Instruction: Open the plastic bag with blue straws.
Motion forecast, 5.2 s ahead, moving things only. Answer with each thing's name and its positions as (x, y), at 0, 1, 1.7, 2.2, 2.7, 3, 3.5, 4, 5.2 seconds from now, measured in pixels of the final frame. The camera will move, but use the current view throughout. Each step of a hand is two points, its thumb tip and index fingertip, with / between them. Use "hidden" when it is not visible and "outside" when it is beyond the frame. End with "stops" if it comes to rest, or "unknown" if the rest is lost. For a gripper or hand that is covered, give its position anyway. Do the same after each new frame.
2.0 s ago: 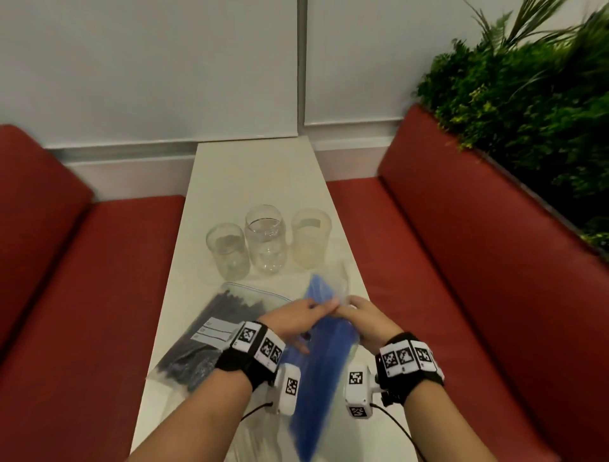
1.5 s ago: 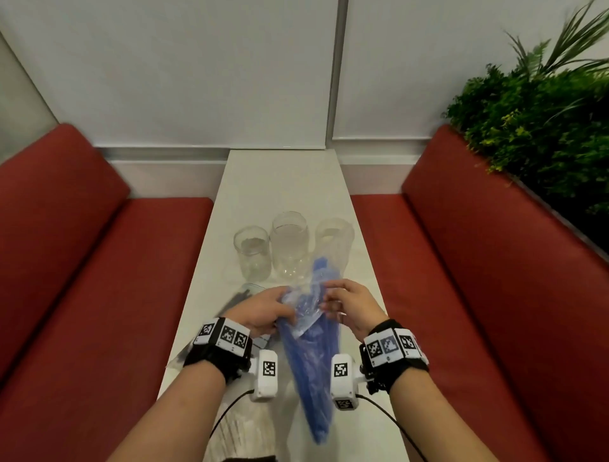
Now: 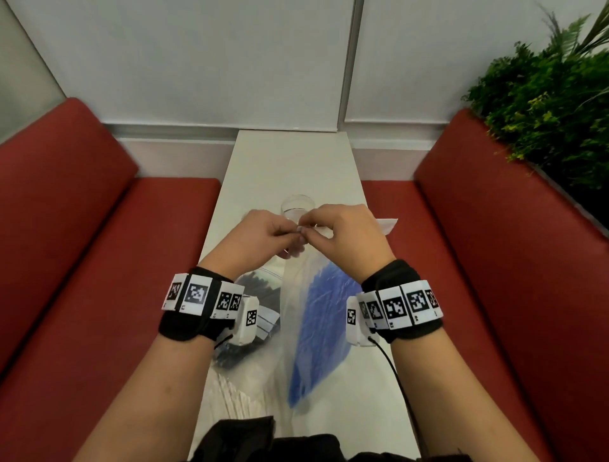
clear plastic bag of blue straws: (322, 319) (321, 309) (336, 317) (346, 320) (346, 322) (346, 320) (344, 322) (345, 324) (348, 304)
left hand: (298, 236)/(304, 245) (256, 231)/(262, 239) (333, 245)/(334, 258) (356, 250)/(363, 253) (331, 242)/(332, 245) (333, 248)/(340, 254) (328, 258)/(344, 251) (364, 273)/(361, 258) (326, 258)/(335, 277)
right hand: (302, 225)/(299, 224) (383, 227)/(378, 227) (388, 219)/(377, 207) (367, 240)/(365, 250) (380, 268)/(374, 257) (381, 261)/(382, 272) (382, 262)/(373, 273) (383, 240)/(372, 279) (370, 285)/(364, 300)

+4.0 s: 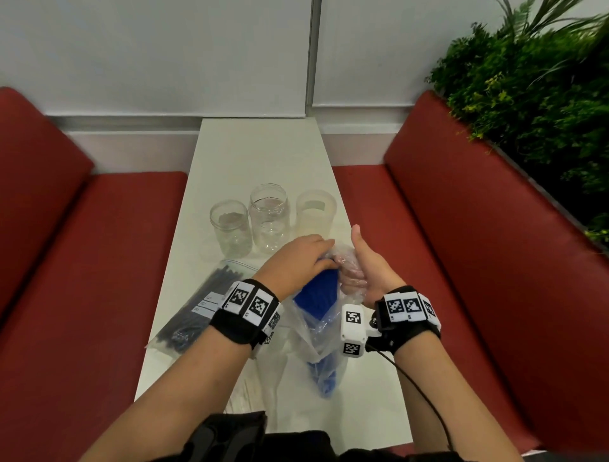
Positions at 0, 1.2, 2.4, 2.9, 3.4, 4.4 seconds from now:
clear plastic bag of blue straws: (321, 310) (323, 290) (341, 262) (332, 266) (329, 271) (322, 276)
left hand: (336, 257)/(333, 243) (298, 246)/(309, 264) (334, 278)/(330, 260) (310, 293)/(310, 268) (297, 258)/(310, 262) (314, 224)/(314, 221)
right hand: (353, 224)/(344, 263) (344, 269)/(339, 284) (358, 293)/(335, 264) (359, 294)/(346, 271) (351, 264)/(345, 263) (337, 225)/(327, 236)

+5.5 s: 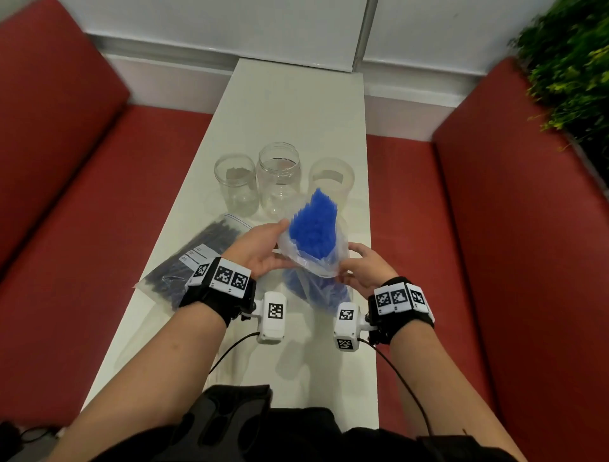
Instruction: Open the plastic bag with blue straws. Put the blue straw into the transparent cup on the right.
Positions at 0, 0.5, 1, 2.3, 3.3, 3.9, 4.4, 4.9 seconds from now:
clear plastic bag of blue straws: (315, 250) (312, 254) (314, 257) (299, 267) (287, 260) (286, 259) (290, 259) (290, 254)
bunch of blue straws: hidden hidden hidden hidden (306, 232) (309, 236) (317, 216) (322, 169)
left hand: (290, 224)/(300, 232) (284, 255)/(294, 250) (291, 206)/(298, 214) (276, 234)/(283, 227) (268, 231)/(275, 233) (267, 226)/(276, 229) (267, 225)/(277, 229) (271, 217)/(280, 221)
right hand: (338, 274)/(336, 250) (338, 281)/(326, 258) (333, 263)/(322, 253) (311, 282)/(302, 239) (298, 235)/(299, 231) (288, 233)/(295, 238) (295, 199)/(306, 214) (297, 141)/(316, 161)

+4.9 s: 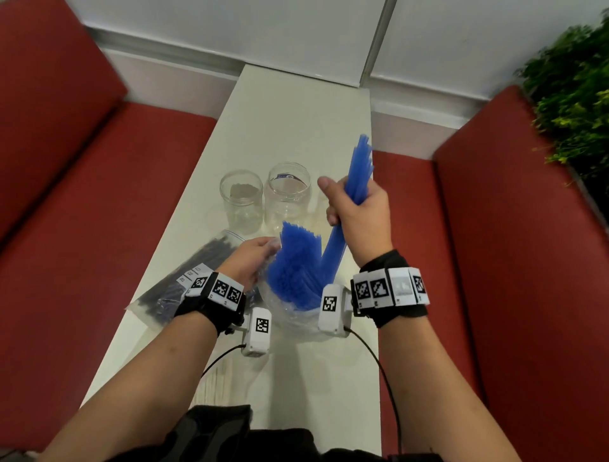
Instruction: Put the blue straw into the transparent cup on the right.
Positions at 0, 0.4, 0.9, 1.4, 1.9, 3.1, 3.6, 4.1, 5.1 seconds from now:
clear plastic bag of blue straws: (298, 284) (303, 283) (303, 276) (299, 278) (302, 289) (302, 298) (303, 294) (300, 290) (305, 282)
bunch of blue straws: (347, 210) (427, 116) (347, 186) (328, 198) stops
bunch of blue straws: hidden hidden hidden hidden hidden (317, 265) (324, 257) (332, 248) (344, 187)
left hand: (280, 243)/(288, 247) (280, 242)/(288, 244) (282, 236)/(289, 239) (278, 237)/(286, 240) (287, 246)/(293, 248) (278, 256)/(286, 258) (280, 251)/(289, 252) (281, 247)/(290, 248) (284, 236)/(292, 237)
right hand: (322, 178)/(341, 200) (397, 82)/(407, 107) (331, 163)/(344, 171) (317, 184)/(317, 169) (323, 251)/(320, 221) (307, 270)/(303, 260) (309, 255)/(308, 253) (313, 225)/(321, 229) (329, 176)/(337, 176)

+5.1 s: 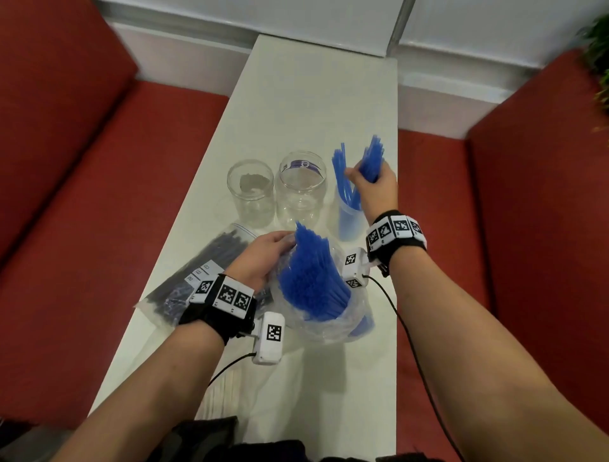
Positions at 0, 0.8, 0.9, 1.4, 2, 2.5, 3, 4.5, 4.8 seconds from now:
clear plastic bag of blue straws: (318, 289) (315, 298) (316, 300) (314, 307) (317, 301) (316, 298) (320, 296) stops
bunch of blue straws: (364, 181) (366, 207) stops
bunch of blue straws: hidden hidden hidden hidden (345, 290) (352, 285) (367, 274) (350, 278) (358, 287)
left hand: (295, 238)/(304, 238) (292, 249)/(302, 248) (291, 252)/(300, 249) (290, 260)/(298, 258) (287, 258)/(296, 256) (287, 255)/(297, 253) (292, 251)/(303, 252) (305, 246)/(314, 246) (300, 249)/(310, 247)
right hand: (348, 170)/(357, 170) (359, 225)/(348, 203) (338, 272)/(329, 243) (330, 301)/(325, 281) (335, 286)/(330, 278) (336, 277)/(335, 268) (354, 225)/(358, 241) (308, 255)/(327, 263) (321, 260)/(336, 269)

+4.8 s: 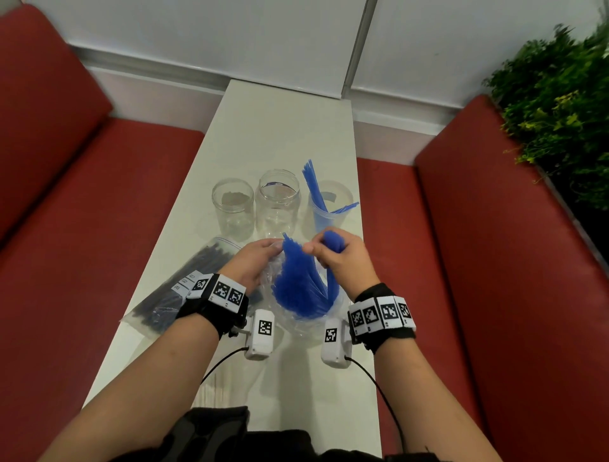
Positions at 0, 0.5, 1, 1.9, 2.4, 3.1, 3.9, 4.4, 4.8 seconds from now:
clear plastic bag of blue straws: (304, 290) (307, 290) (302, 285) (301, 286) (298, 302) (299, 299) (298, 295) (299, 289) (297, 288)
bunch of blue straws: (333, 264) (392, 146) (336, 198) hidden hidden hidden hidden hidden hidden
bunch of blue straws: hidden hidden hidden hidden (315, 279) (326, 277) (329, 270) (340, 227) (337, 236)
left hand: (282, 247)/(290, 246) (280, 246)/(288, 244) (277, 242)/(285, 243) (277, 245)/(286, 244) (281, 260)/(286, 258) (275, 258)/(284, 254) (276, 253)/(285, 251) stops
right hand: (302, 244)/(314, 252) (379, 87)/(389, 118) (324, 171)/(335, 184) (317, 219)/(307, 203) (313, 285)/(305, 272) (318, 267)/(314, 261) (309, 252)/(316, 263) (325, 187)/(330, 208) (327, 193)/(324, 222)

